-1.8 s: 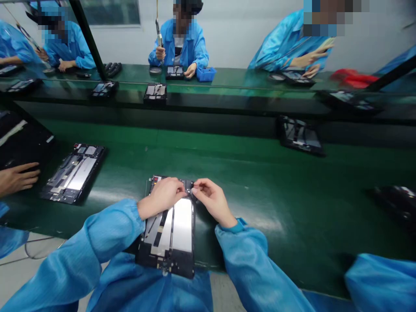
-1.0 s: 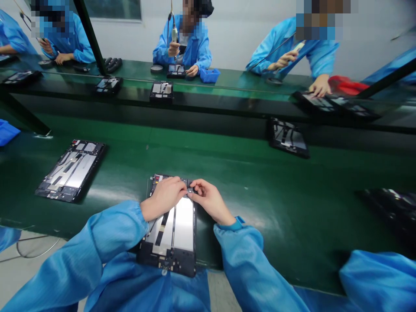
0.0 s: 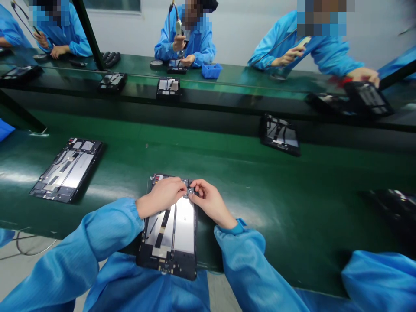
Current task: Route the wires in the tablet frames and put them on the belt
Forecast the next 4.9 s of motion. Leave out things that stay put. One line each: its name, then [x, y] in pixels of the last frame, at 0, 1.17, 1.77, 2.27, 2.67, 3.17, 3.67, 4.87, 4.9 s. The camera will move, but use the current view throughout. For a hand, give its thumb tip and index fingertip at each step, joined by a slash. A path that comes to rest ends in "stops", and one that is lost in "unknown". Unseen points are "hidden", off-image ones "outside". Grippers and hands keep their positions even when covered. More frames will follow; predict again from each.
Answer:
left hand: [182, 191]/[184, 194] [146, 188]/[145, 193] [143, 202]/[145, 204] [140, 223]/[143, 224] [145, 219]/[147, 205] [145, 227]/[142, 220] [145, 219]/[141, 215] [148, 205]/[143, 199] [148, 205]/[143, 199]
right hand: [190, 195]/[190, 187] [200, 218]/[201, 215] unknown

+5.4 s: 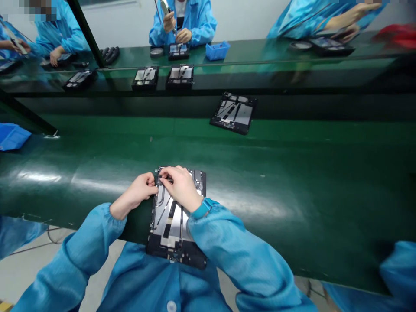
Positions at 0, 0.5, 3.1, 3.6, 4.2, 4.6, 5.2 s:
open black tablet frame: [177, 216] [178, 216] [64, 169] stops
open black tablet frame: [234, 113] [234, 113] [191, 110] [145, 170] [163, 213] stops
left hand: [156, 191]/[150, 184] [163, 184]/[153, 180] [156, 172]/[160, 166] [144, 177]/[148, 176] [164, 205]/[165, 203] [142, 201]/[144, 199] [152, 175]/[156, 175]
right hand: [163, 179]/[160, 176] [166, 180]/[162, 177] [199, 108]/[200, 111] [183, 179]/[191, 172] [184, 172]/[180, 166] [181, 173]/[177, 169] [174, 168]/[171, 166]

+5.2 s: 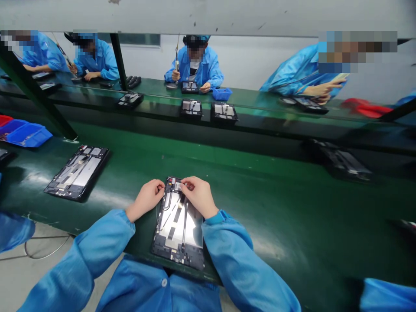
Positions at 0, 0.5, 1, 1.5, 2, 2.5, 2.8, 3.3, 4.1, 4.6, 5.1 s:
left hand: [161, 189]/[165, 190] [166, 190]/[167, 190] [168, 192]/[166, 189] [167, 193]/[166, 190] [168, 193]/[166, 190] [165, 188]/[167, 191] [169, 186]/[168, 192] [169, 185]/[169, 190] [175, 200]/[177, 198] [181, 199]/[184, 194] [197, 197]/[199, 200]
right hand: [183, 185]/[180, 183] [185, 191]/[181, 192] [184, 199]/[181, 200] [184, 199]/[181, 199] [184, 199]/[181, 199] [184, 203]/[180, 201] [186, 202]/[182, 199] [198, 192]/[197, 185] [204, 202]/[201, 196] [210, 204]/[205, 198] [211, 204]/[208, 199]

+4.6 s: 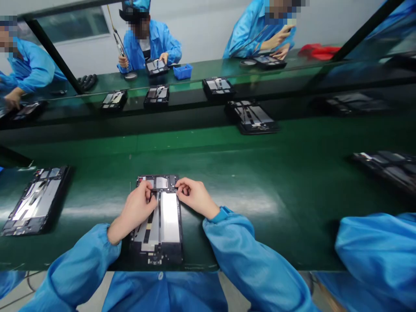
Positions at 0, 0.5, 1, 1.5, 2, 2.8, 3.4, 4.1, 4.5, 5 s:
left hand: [151, 197]/[153, 191] [167, 190]/[170, 192] [167, 189]/[169, 192] [169, 187]/[169, 189] [166, 186]/[167, 188] [166, 187]/[167, 190] [167, 187]/[167, 190] [167, 187]/[168, 188] [126, 203]/[132, 202] [129, 217]/[137, 210]
right hand: [181, 193]/[175, 188] [182, 193]/[178, 188] [183, 192]/[180, 189] [174, 187]/[176, 183] [172, 189]/[172, 185] [173, 190]/[174, 188] [173, 190]/[175, 190] [173, 190]/[174, 189] [180, 178]/[187, 175] [135, 223]/[135, 221]

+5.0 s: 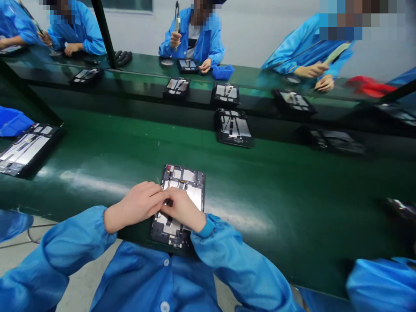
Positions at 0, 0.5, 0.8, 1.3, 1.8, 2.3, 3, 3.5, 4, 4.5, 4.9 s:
open black tablet frame: [179, 208] [179, 208] [179, 208] [179, 208] [179, 208] [179, 207] [179, 209] [179, 209] [179, 206] [168, 199] [87, 160]
left hand: [160, 200]/[167, 195] [159, 209]/[160, 190] [156, 208]/[159, 189] [158, 201]/[159, 190] [162, 196]/[160, 190] [159, 194]/[160, 186] [163, 183]/[162, 175] [169, 177]/[164, 171] [169, 174]/[165, 172] [165, 179]/[163, 163] [83, 148]/[81, 141]
right hand: [160, 206]/[161, 205] [169, 197]/[168, 201] [165, 193]/[164, 197] [165, 192]/[163, 194] [166, 191]/[163, 193] [167, 181]/[165, 182] [171, 175]/[168, 173] [175, 175]/[169, 172] [191, 175]/[190, 167] [189, 186]/[197, 199] [203, 173]/[203, 175]

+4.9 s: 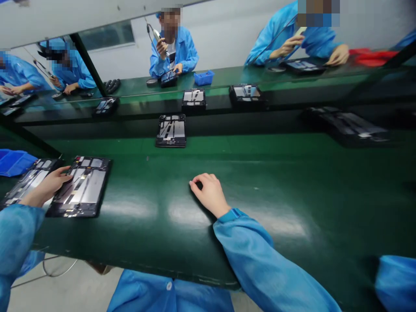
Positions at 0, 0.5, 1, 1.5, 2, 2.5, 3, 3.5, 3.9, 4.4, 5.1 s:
open black tablet frame: [172, 131] [171, 129] [176, 126] [166, 213] [163, 227] [161, 230] [160, 229] [158, 228] [159, 224] stops
left hand: [76, 176]/[75, 170] [157, 141]/[149, 146] [171, 134]/[168, 136] [156, 239]/[153, 237] [146, 229]/[150, 226] [149, 228]/[152, 227] [130, 216]/[129, 210] [147, 196]/[149, 195] [147, 198]/[148, 195] stops
right hand: [191, 182]/[193, 184] [199, 179]/[197, 177] [198, 180]/[196, 178] [203, 177]/[199, 173] [173, 180]/[176, 180] [161, 181]/[159, 181] [168, 196]/[167, 200] [165, 205]/[166, 209] stops

